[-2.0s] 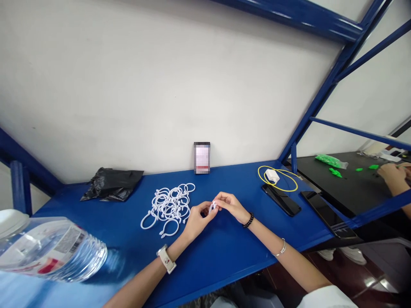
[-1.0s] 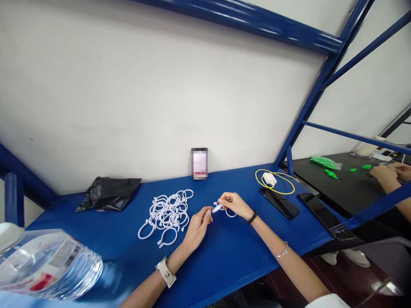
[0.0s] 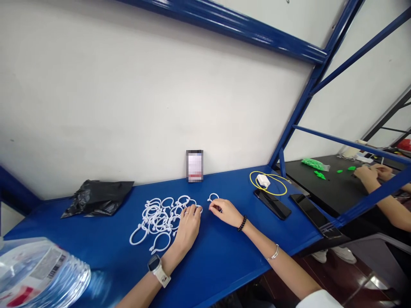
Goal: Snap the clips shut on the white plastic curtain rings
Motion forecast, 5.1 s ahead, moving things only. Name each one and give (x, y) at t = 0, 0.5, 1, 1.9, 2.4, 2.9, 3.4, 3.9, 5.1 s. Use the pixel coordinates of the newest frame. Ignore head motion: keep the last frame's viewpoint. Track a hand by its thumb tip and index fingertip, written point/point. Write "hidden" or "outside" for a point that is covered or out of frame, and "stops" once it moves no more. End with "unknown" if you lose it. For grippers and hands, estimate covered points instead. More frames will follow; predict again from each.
white plastic curtain ring: (195, 210) (197, 215) (204, 211) (212, 209) (210, 208) (210, 208) (211, 206) (216, 206) hidden
white plastic curtain ring: hidden hidden hidden hidden hidden hidden hidden (192, 217) (208, 209)
left hand: (197, 212)/(202, 208) (196, 209)/(198, 211) (204, 213)/(208, 209) (210, 217)/(211, 220) (206, 213)/(206, 219) (206, 213)/(204, 221) (207, 216)/(210, 220) (198, 214)/(196, 213) (206, 216)/(206, 208)
right hand: (211, 207)/(210, 211) (205, 216)/(204, 213) (206, 208)/(207, 211) (210, 202)/(206, 209) (207, 209)/(203, 202) (208, 213)/(204, 206) (209, 203)/(206, 201) (222, 191)/(221, 199) (213, 201)/(210, 203)

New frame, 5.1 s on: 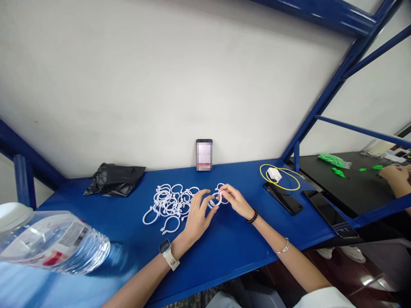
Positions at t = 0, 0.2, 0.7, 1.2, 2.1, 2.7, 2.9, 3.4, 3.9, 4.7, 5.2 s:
white plastic curtain ring: (216, 198) (219, 198) (223, 197) (215, 201) (225, 197) hidden hidden hidden hidden hidden hidden
white plastic curtain ring: hidden hidden hidden hidden (196, 196) (215, 196) (216, 197) (214, 200) (214, 204) (214, 205) (219, 204)
left hand: (214, 205)/(215, 198) (215, 205)/(213, 193) (213, 202)/(215, 203) (210, 200)/(211, 203) (199, 194)/(199, 191) (211, 201)/(212, 203) (213, 203)/(214, 204) (216, 205)/(214, 198) (218, 206)/(214, 202) (203, 200)/(205, 193) (198, 199)/(206, 193)
right hand: (222, 191)/(219, 193) (223, 188)/(220, 193) (223, 188)/(220, 191) (221, 193)/(219, 200) (227, 188)/(222, 189) (222, 190)/(216, 190) (221, 190)/(216, 190) (221, 193)/(218, 193) (221, 196)/(220, 198) (220, 193)/(219, 198) (218, 199)/(218, 204)

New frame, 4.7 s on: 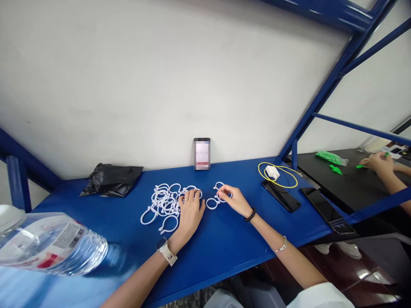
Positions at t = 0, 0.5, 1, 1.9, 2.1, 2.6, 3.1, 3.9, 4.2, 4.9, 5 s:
white plastic curtain ring: hidden (196, 194) (205, 195) (215, 194) (216, 197) (218, 201) (222, 192) (226, 194) hidden hidden hidden
white plastic curtain ring: hidden hidden hidden hidden hidden hidden hidden (193, 194) (200, 198) (217, 201) (217, 200)
left hand: (201, 199)/(203, 192) (196, 198)/(204, 192) (203, 200)/(211, 192) (207, 198)/(209, 198) (208, 199)/(209, 202) (209, 200)/(210, 205) (206, 198)/(208, 195) (195, 201)/(202, 195) (200, 203)/(209, 200) (216, 214)/(222, 214) (213, 209)/(220, 204)
right hand: (218, 192)/(217, 197) (216, 198)/(216, 203) (215, 199)/(212, 196) (215, 202)/(212, 190) (214, 205)/(210, 191) (213, 208)/(212, 197) (217, 197)/(216, 187) (222, 190)/(220, 192) (219, 193)/(216, 194) (216, 194)/(212, 191) (217, 193)/(214, 191)

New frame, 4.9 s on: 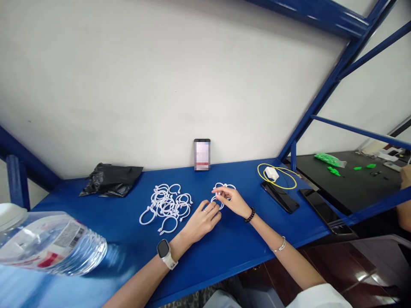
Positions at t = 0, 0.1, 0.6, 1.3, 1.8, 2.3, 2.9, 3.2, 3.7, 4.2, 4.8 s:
white plastic curtain ring: (217, 202) (217, 200) (218, 199) (215, 197) (213, 198) (209, 197) (210, 198) (209, 201) (211, 203) (219, 198) hidden
left hand: (216, 214)/(221, 215) (213, 209)/(219, 205) (212, 204)/(215, 205) (213, 205)/(216, 206) (213, 202)/(213, 204) (210, 198)/(208, 197) (211, 199)/(211, 206) (211, 202)/(208, 211) (212, 204)/(208, 212) (212, 203)/(210, 194) (194, 194)/(195, 189)
right hand: (216, 194)/(212, 192) (217, 194)/(214, 191) (218, 197)/(215, 193) (219, 191)/(219, 193) (219, 191)/(218, 194) (217, 192)/(217, 195) (217, 194)/(216, 196) (217, 196)/(216, 198) (217, 198)/(219, 199) (220, 190)/(221, 193) (221, 191)/(218, 193)

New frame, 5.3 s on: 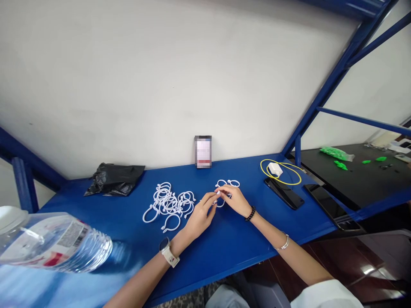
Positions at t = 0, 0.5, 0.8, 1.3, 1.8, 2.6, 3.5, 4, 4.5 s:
white plastic curtain ring: (216, 196) (218, 200) (215, 201) (214, 204) (214, 204) (226, 192) hidden hidden hidden
left hand: (216, 205)/(224, 194) (220, 206)/(220, 193) (218, 203)/(215, 198) (221, 205)/(213, 207) (221, 205)/(213, 208) (191, 196)/(196, 192) (210, 203)/(216, 190) (211, 202)/(214, 189) (209, 201)/(209, 203)
right hand: (219, 192)/(215, 193) (214, 197)/(217, 206) (214, 196)/(214, 203) (216, 195)/(215, 200) (217, 196)/(217, 202) (226, 184)/(225, 189) (214, 203)/(210, 189) (217, 193)/(215, 193) (214, 204)/(211, 201)

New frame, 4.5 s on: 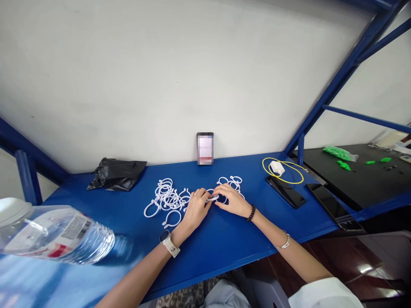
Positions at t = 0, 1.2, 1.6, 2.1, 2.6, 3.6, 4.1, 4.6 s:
white plastic curtain ring: (213, 198) (216, 196) (218, 188) (215, 188) (218, 196) (218, 197) (215, 194) (214, 197)
left hand: (210, 198)/(211, 200) (210, 197)/(211, 183) (206, 192)/(207, 189) (213, 195)/(213, 187) (222, 207)/(218, 195) (222, 204)/(220, 193) (218, 198)/(216, 194) (218, 199)/(216, 200)
right hand: (215, 201)/(212, 198) (216, 193)/(214, 195) (222, 185)/(220, 187) (220, 189)/(218, 192) (216, 204)/(216, 201) (221, 187)/(218, 190) (221, 186)/(217, 187) (221, 188)/(219, 191)

